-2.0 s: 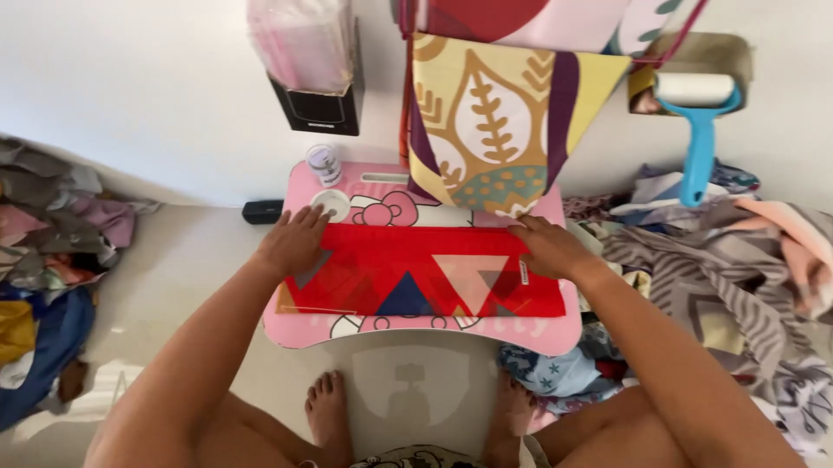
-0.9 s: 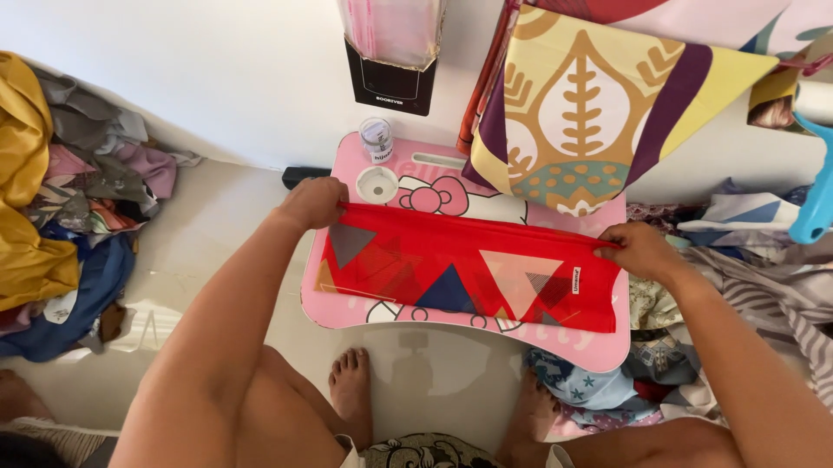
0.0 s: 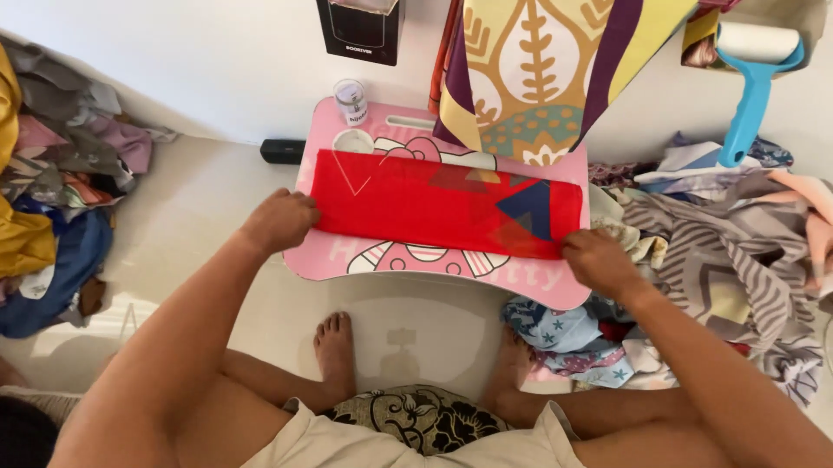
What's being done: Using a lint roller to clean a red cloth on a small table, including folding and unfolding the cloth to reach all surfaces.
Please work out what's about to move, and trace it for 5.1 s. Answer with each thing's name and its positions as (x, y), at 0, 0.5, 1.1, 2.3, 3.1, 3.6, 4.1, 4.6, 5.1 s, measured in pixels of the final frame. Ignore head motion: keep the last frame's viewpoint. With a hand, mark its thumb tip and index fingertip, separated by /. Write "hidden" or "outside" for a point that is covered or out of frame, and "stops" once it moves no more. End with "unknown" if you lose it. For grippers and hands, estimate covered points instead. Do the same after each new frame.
blue lint roller: (759, 72) (759, 72) (759, 72) (759, 72) (759, 72) (759, 72) outside (437, 212) (321, 209)
left hand: (304, 223)/(309, 226) (311, 242)/(309, 233) (299, 242)/(299, 235) (411, 218)/(394, 188) (364, 223)/(341, 197) (384, 214)/(353, 184) (485, 256)/(466, 217) (485, 262)/(465, 222) (480, 248)/(468, 245)
right hand: (567, 255)/(565, 255) (557, 269)/(559, 261) (556, 274)/(559, 266) (506, 241)/(543, 221) (564, 237)/(597, 229) (769, 103)/(808, 94) (812, 94)/outside (469, 225)/(457, 204) (347, 219)/(333, 202)

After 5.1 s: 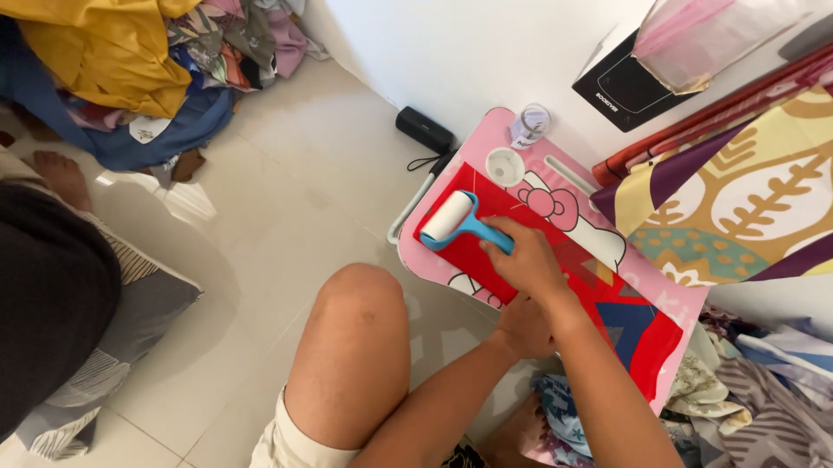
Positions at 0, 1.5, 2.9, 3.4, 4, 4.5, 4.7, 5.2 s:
blue lint roller: (465, 224) (480, 232) (605, 271) (597, 309) (599, 263) (617, 293) (562, 294) (679, 363)
left hand: (574, 332)/(559, 320) (576, 306)/(565, 290) (490, 209)/(489, 184) stops
right hand: (484, 246)/(478, 222) (501, 255)/(496, 228) (629, 290)/(626, 266) (619, 334)/(613, 310) (614, 269)/(609, 256) (640, 308)/(636, 296) (578, 314)/(572, 300) (709, 377)/(701, 368)

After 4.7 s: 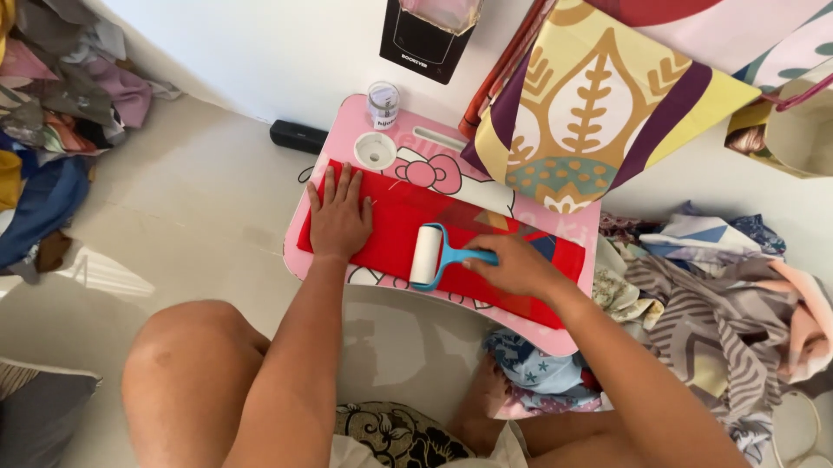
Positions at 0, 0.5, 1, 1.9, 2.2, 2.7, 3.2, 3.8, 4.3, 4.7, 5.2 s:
blue lint roller: (445, 256) (575, 283) (551, 248) (578, 296) (545, 247) (596, 266) (548, 290) (610, 267) (529, 289) (428, 262) (468, 265)
left hand: (366, 198)/(361, 175) (369, 200)/(359, 172) (365, 199)/(359, 174) (365, 199)/(358, 173) (366, 198)/(358, 174) (366, 199)/(358, 173) (365, 199)/(359, 174) (437, 220)/(419, 195) (559, 367)/(562, 307) (554, 361)/(554, 322) (572, 319)/(552, 288)
right hand: (467, 270)/(462, 258) (601, 286)/(597, 280) (578, 254)/(578, 248) (603, 300)/(602, 293) (572, 256)/(572, 247) (623, 273)/(618, 265) (574, 303)/(571, 290) (648, 284)/(641, 276) (555, 297)/(548, 284) (448, 273)/(445, 262) (494, 272)/(490, 262)

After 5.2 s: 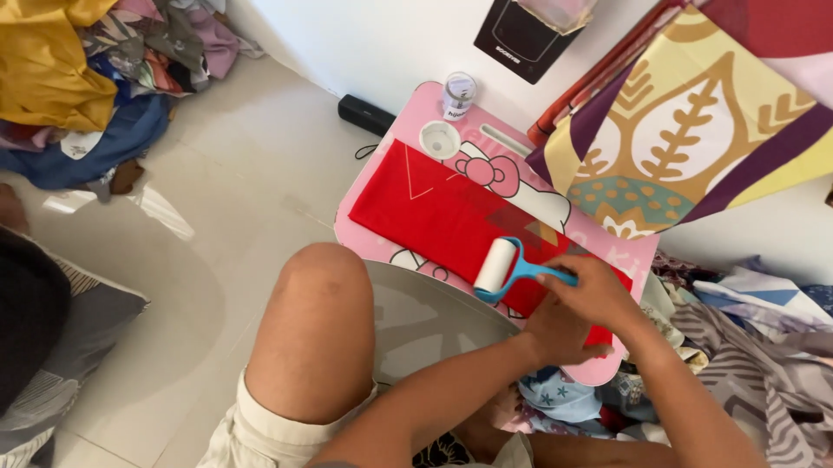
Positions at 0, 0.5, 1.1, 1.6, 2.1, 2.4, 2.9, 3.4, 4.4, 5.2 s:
blue lint roller: (515, 268) (398, 200) (433, 178) (451, 166) (396, 140) (464, 135) (484, 176) (605, 259) (586, 287) (617, 282)
left hand: (609, 346)/(592, 311) (577, 317)/(571, 286) (579, 319)/(576, 276) (578, 324)/(570, 280) (574, 305)/(571, 264) (568, 273)/(570, 240) (435, 186)/(442, 160) (447, 191)/(440, 163) stops
right hand: (541, 280)/(538, 269) (414, 216)/(417, 207) (450, 183)/(454, 182) (470, 171)/(476, 172) (414, 153)/(415, 143) (486, 142)/(494, 136) (496, 180)/(505, 176) (621, 269)/(632, 266) (609, 297)/(612, 294) (636, 290)/(642, 289)

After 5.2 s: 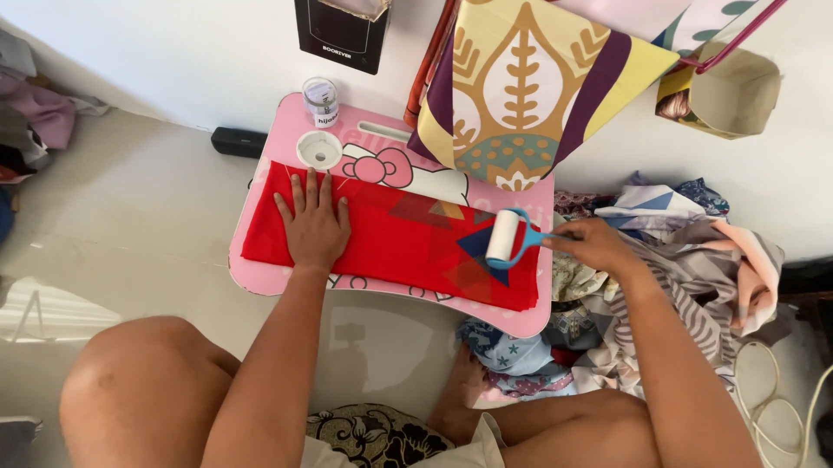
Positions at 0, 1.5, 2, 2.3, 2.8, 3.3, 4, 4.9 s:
blue lint roller: (523, 238) (536, 238) (484, 263) (544, 280) (499, 238) (425, 264) (327, 210) (314, 187)
left hand: (341, 199)/(327, 178) (343, 200)/(328, 179) (319, 206)/(295, 185) (322, 213)/(293, 189) (488, 303)/(487, 253) (504, 332)/(495, 274) (491, 269)/(479, 226) (470, 265)/(451, 230)
right hand: (540, 241)/(547, 237) (557, 241)/(563, 240) (503, 271)/(506, 264) (566, 284)/(573, 287) (530, 244)/(521, 238) (445, 266)/(447, 263) (341, 211)/(351, 213) (331, 184)/(340, 189)

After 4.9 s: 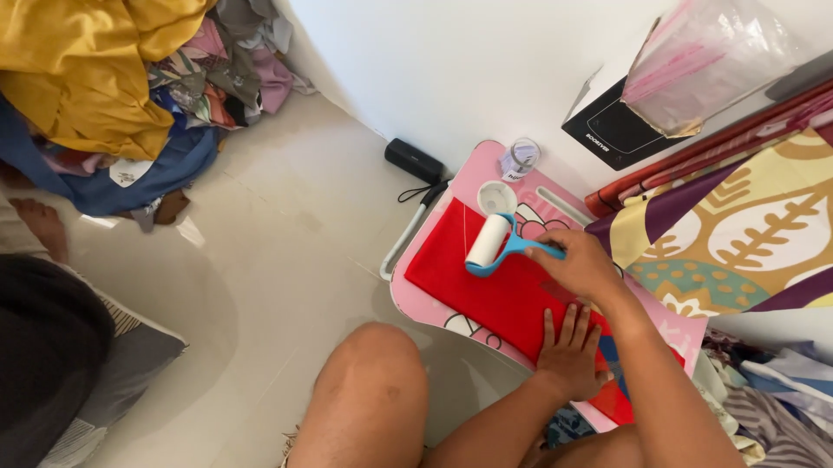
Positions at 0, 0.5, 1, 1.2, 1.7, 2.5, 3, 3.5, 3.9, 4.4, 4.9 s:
red cloth with triangle pattern: (531, 306) (531, 306) (531, 306) (531, 306) (531, 306) (531, 306) (531, 306) (531, 306) (531, 306) (531, 306) (544, 321)
blue lint roller: (508, 244) (484, 222) (546, 244) (559, 271) (655, 347) (683, 403) (676, 366) outside outside outside outside
left hand: (614, 371)/(598, 324) (622, 366)/(612, 311) (480, 258)/(478, 229) (478, 258)/(471, 230) (480, 260)/(471, 232) (479, 258)/(468, 231) (478, 258)/(468, 230) (479, 260)/(465, 229) (461, 252)/(456, 224) (433, 268)/(414, 236) (447, 282)/(423, 258)
right hand: (529, 250)/(530, 255) (506, 232)/(507, 229) (567, 257)/(571, 247) (580, 285)/(581, 275) (692, 365)/(688, 351) (713, 412)/(711, 407) (702, 376)/(701, 372) outside outside outside outside

